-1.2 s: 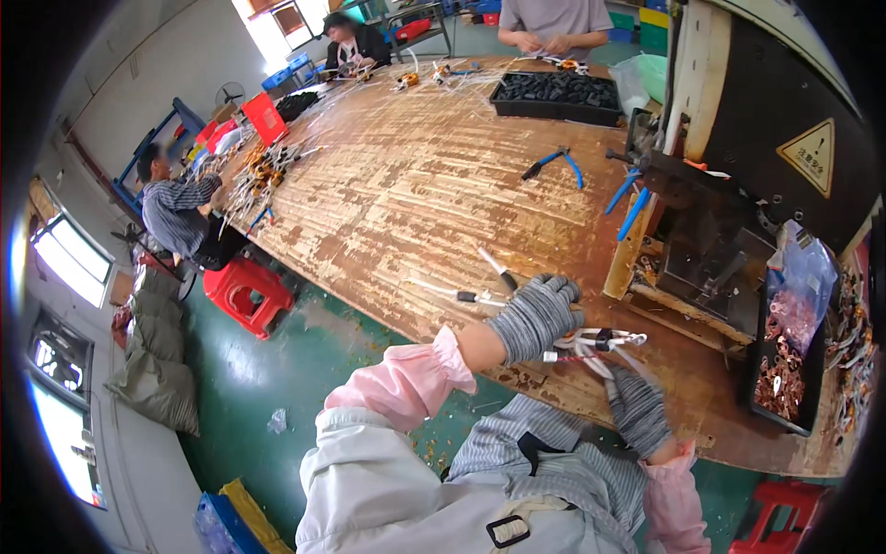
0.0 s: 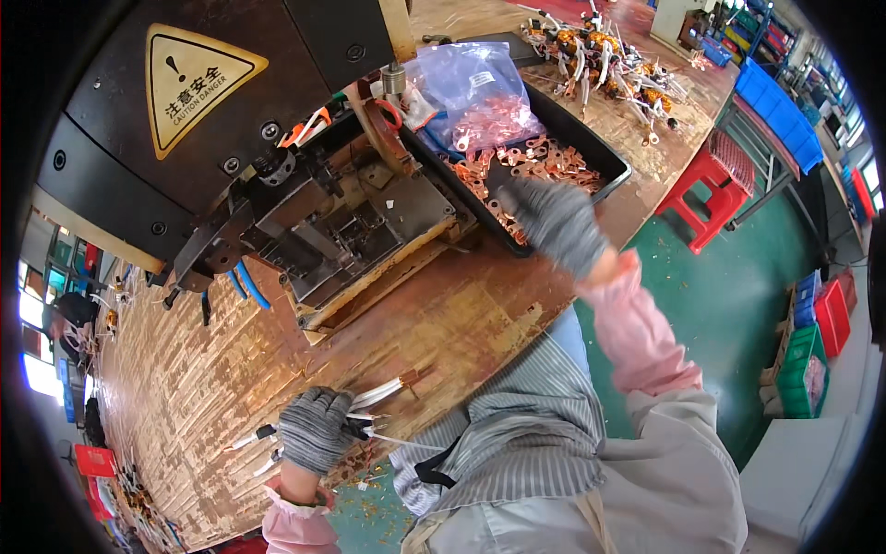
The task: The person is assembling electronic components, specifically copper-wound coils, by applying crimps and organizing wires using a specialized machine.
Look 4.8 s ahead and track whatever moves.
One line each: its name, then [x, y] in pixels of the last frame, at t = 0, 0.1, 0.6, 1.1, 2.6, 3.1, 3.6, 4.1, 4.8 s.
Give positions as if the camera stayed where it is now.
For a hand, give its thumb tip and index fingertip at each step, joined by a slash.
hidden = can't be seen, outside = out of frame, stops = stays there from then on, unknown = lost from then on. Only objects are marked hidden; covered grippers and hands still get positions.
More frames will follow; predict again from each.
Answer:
copper-wound coil with white leads: [321, 427] [321, 424] [318, 423] [317, 424] [315, 426] [310, 427] [297, 416] [264, 355] [250, 330]
copper ring terminal: hidden hidden hidden hidden hidden [417, 335] [402, 357] [371, 280] [348, 256]
left hand: [359, 426]/[347, 402] [358, 427]/[346, 400] [354, 424]/[342, 398] [352, 417]/[343, 397] [352, 418]/[343, 396] [349, 417]/[339, 393] [338, 404]/[328, 378] [299, 347]/[294, 314] [281, 323]/[273, 299]
right hand: [496, 211]/[500, 202] [515, 190]/[517, 174] [497, 195]/[496, 182] [499, 164]/[495, 152] [489, 166]/[488, 150] [434, 328]/[425, 320] [423, 348]/[412, 335] [396, 267]/[382, 264] [366, 239]/[356, 240]

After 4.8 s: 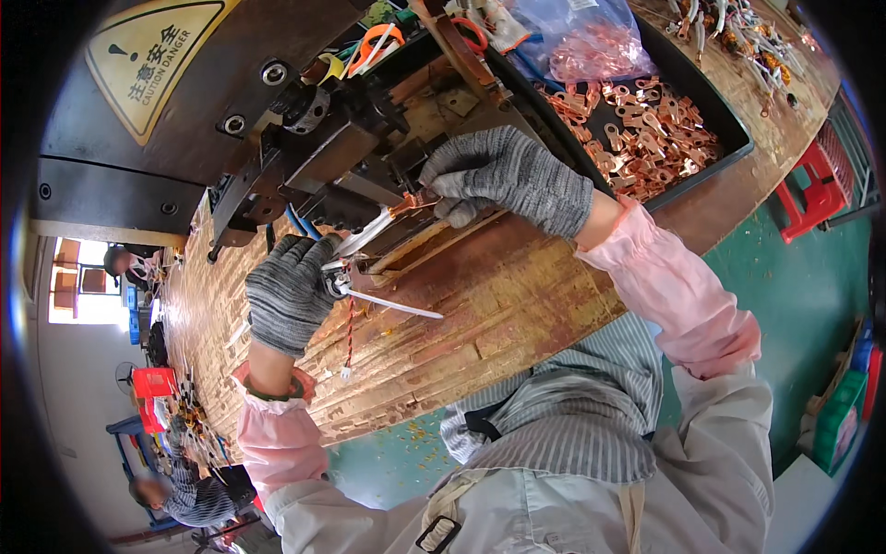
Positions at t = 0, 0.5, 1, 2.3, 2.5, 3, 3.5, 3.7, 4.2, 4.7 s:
copper-wound coil with white leads: [305, 277] [303, 269] [302, 270] [349, 385] [370, 386] [388, 348] [717, 254] [815, 167] outside outside
copper ring terminal: [415, 202] [415, 185] hidden [469, 324] [488, 326] hidden hidden hidden hidden hidden
left hand: [339, 268]/[331, 242] [334, 259]/[320, 237] [332, 258]/[322, 231] [383, 365]/[378, 334] [400, 366]/[397, 339] [479, 377]/[477, 358] [470, 394]/[475, 374] [477, 381]/[474, 361] [472, 372]/[465, 357] [481, 376]/[476, 350]
right hand: [437, 184]/[426, 182] [429, 158]/[422, 155] [491, 136]/[482, 137] [495, 324]/[511, 301] [493, 337]/[502, 298] [523, 375]/[512, 345] [768, 304]/[755, 273] [853, 227]/[839, 200] [746, 27]/[742, 24] [740, 330]/[736, 328]

